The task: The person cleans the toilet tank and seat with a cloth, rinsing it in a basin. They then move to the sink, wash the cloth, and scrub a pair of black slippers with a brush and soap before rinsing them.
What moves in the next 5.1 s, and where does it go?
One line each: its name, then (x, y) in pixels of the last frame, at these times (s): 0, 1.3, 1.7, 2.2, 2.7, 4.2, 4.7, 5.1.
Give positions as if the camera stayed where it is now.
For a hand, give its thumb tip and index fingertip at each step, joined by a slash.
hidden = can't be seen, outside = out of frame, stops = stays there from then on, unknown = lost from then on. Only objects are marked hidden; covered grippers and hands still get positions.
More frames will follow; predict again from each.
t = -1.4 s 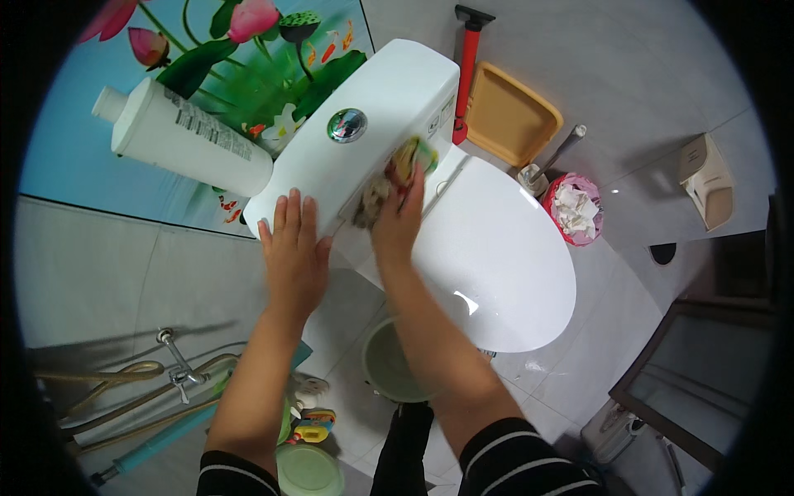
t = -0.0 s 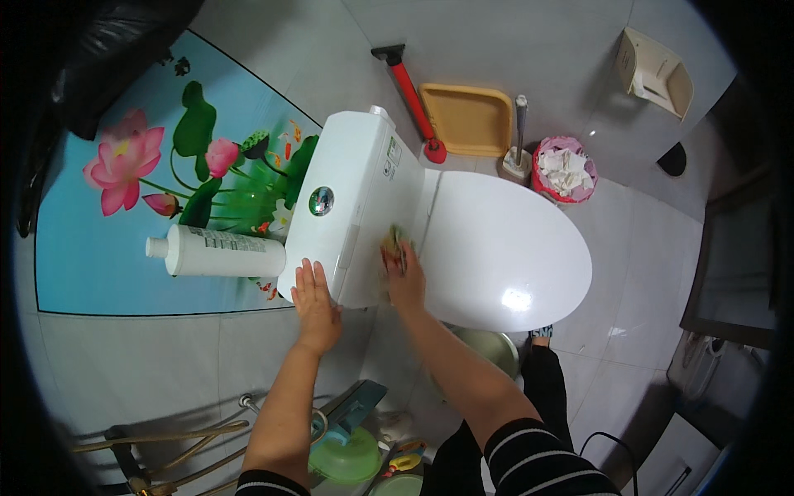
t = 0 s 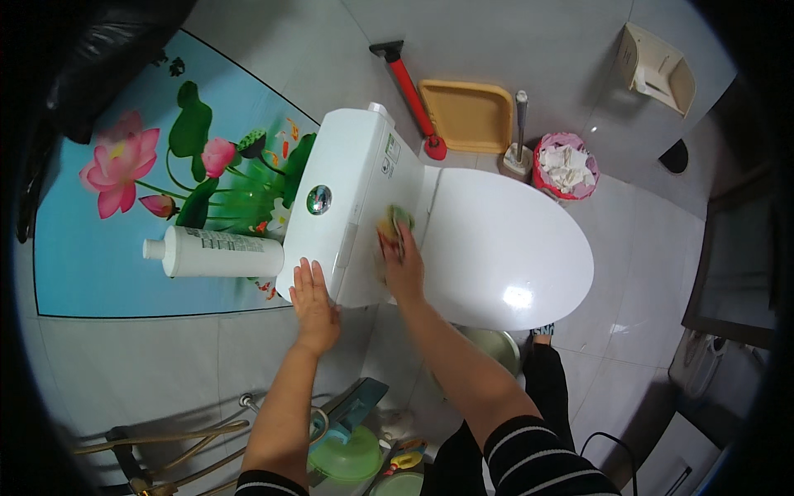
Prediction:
multicolored striped cloth: (395, 226) (401, 344) (408, 320) (357, 349) (329, 335) (375, 320) (376, 317) (372, 327)
left hand: (334, 308)/(315, 263) (391, 339)/(362, 317) (395, 309)/(400, 302) (338, 341)/(345, 332) (323, 331)/(309, 321) (357, 316)/(356, 313) (354, 317)/(350, 312) (359, 324)/(350, 320)
right hand: (387, 248)/(400, 226) (413, 345)/(397, 326) (427, 349)/(436, 319) (477, 368)/(477, 349) (446, 363)/(443, 352) (433, 358)/(427, 328) (444, 342)/(441, 313) (456, 348)/(454, 322)

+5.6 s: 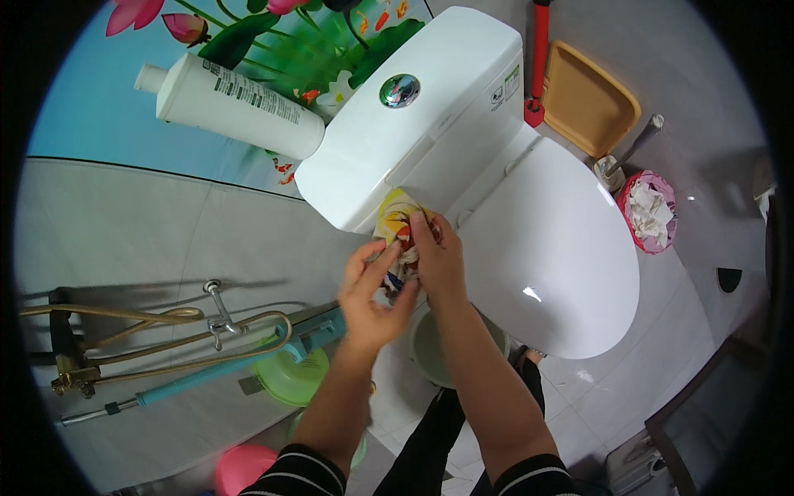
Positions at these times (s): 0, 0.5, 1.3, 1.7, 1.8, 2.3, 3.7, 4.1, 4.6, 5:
multicolored striped cloth: (399, 229) (377, 245) (384, 226) (391, 218) (379, 230) (367, 247) (390, 148) (358, 344) (460, 375) (462, 343)
left hand: (404, 280)/(392, 248) (339, 222)/(327, 193) (338, 222)/(328, 192) (339, 221)/(328, 191) (340, 220)/(329, 190) (339, 220)/(331, 192) (352, 306)/(338, 277) (402, 398)/(400, 385) (424, 388)/(426, 394) (461, 370)/(458, 356)
right hand: (413, 215)/(410, 217) (375, 219)/(386, 225) (391, 201)/(401, 213) (386, 203)/(399, 214) (374, 212)/(389, 221) (365, 228)/(375, 234) (352, 166)/(373, 151) (369, 350)/(359, 339) (489, 358)/(487, 348) (478, 348)/(479, 332)

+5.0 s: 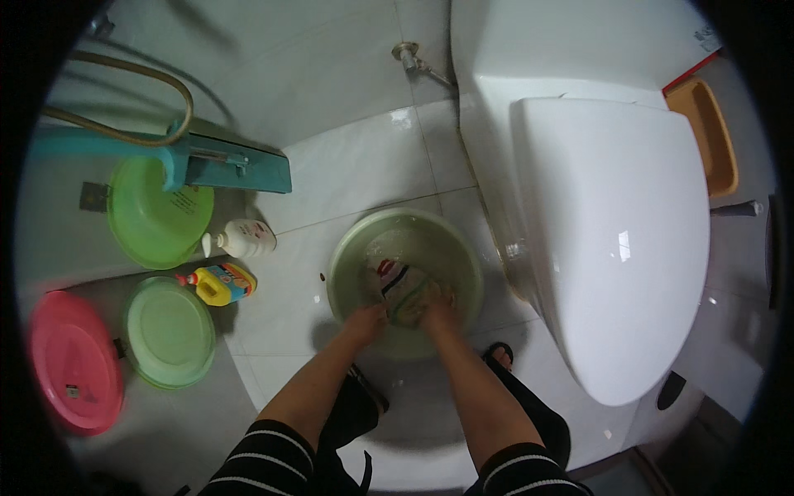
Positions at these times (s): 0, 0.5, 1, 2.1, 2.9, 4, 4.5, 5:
multicolored striped cloth: (404, 290) (403, 258) (379, 265) (393, 264) (402, 262) (402, 259) (377, 262) (388, 257)
left hand: (384, 325)/(388, 305) (392, 268)/(379, 254) (372, 248)/(388, 248) (368, 258)/(376, 254) (382, 244)/(402, 243) (406, 277)/(386, 254) (366, 249)/(377, 244) (375, 241)/(376, 247)
right hand: (422, 309)/(433, 289) (412, 261)/(417, 246) (373, 287)/(377, 278) (411, 249)/(424, 240) (410, 237)/(403, 230) (412, 242)/(421, 235) (369, 268)/(380, 257) (394, 235)/(389, 244)

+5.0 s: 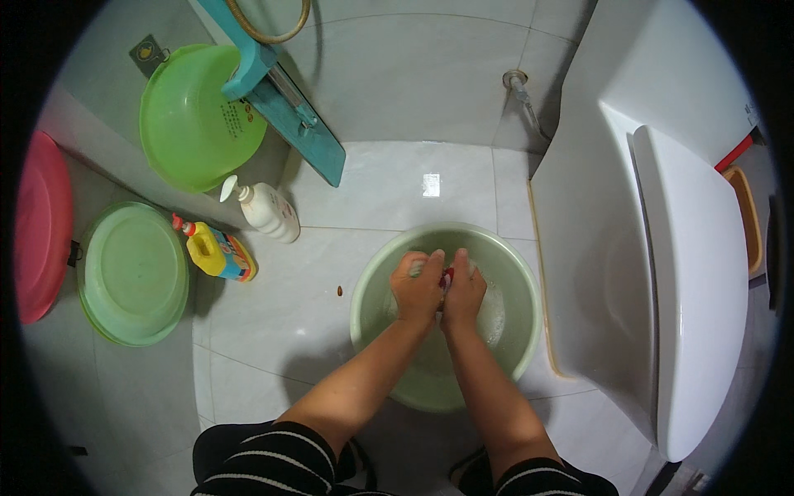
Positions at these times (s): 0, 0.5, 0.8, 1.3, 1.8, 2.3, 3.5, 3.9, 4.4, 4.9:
multicolored striped cloth: (444, 278) (437, 269) (439, 269) (452, 260) (528, 122) (520, 133) (681, 161) (716, 92) (598, 26) (617, 49)
left hand: (438, 252)/(435, 261) (451, 264)/(446, 266) (454, 263)/(449, 268) (452, 234)/(447, 236) (470, 159)/(486, 106) (446, 143)/(467, 133) (678, 139)/(656, 60) (685, 48)/(644, 21) (611, 76)/(587, 52) (599, 29)/(596, 32)
right hand: (461, 253)/(448, 265) (461, 256)/(452, 268) (461, 257)/(453, 274) (480, 236)/(468, 250) (588, 23)/(587, 70) (565, 51)/(559, 71) (669, 200)/(699, 102) (731, 94)/(736, 94) (613, 42)/(628, 7) (632, 45)/(632, 26)

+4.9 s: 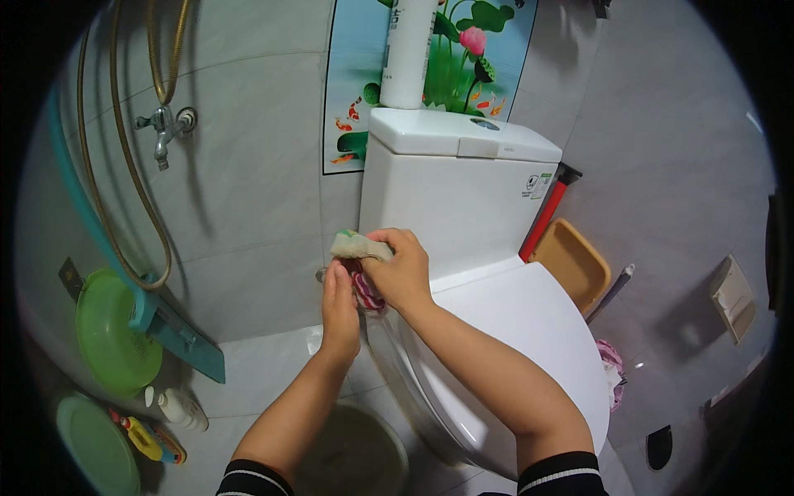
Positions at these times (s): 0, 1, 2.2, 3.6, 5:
multicolored striped cloth: (360, 264) (359, 274) (379, 339) (376, 313) (470, 327)
left hand: (338, 264)/(348, 250) (356, 267)/(349, 246) (378, 329)/(373, 322) (374, 320)/(386, 304) (422, 356)/(422, 347)
right hand: (371, 253)/(371, 234) (386, 196)/(402, 146) (386, 197)/(405, 145) (402, 248)/(412, 178) (473, 367)/(472, 334)

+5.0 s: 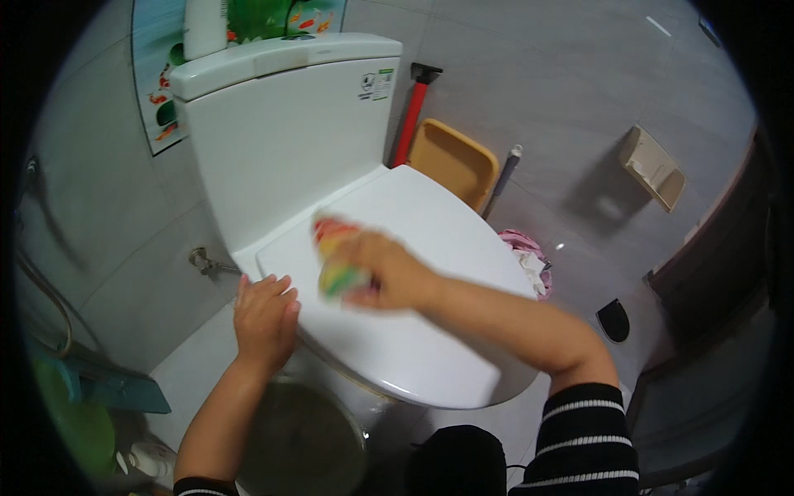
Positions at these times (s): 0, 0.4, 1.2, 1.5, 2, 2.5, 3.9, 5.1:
multicolored striped cloth: (337, 257) (504, 250) (488, 240) (454, 361) (539, 343) (504, 363) (401, 397) (250, 314)
left hand: (297, 307)/(294, 297) (305, 309)/(301, 296) (407, 359)/(401, 313) (402, 364)/(407, 316) (396, 357)/(405, 312) (402, 356)/(408, 312) (248, 319)/(246, 303) (240, 342)/(236, 328)
right hand: (358, 300)/(342, 264) (497, 280)/(501, 255) (487, 260)/(494, 235) (468, 402)/(464, 363) (517, 383)/(535, 348) (517, 393)/(509, 385) (395, 428)/(383, 414) (265, 320)/(248, 309)

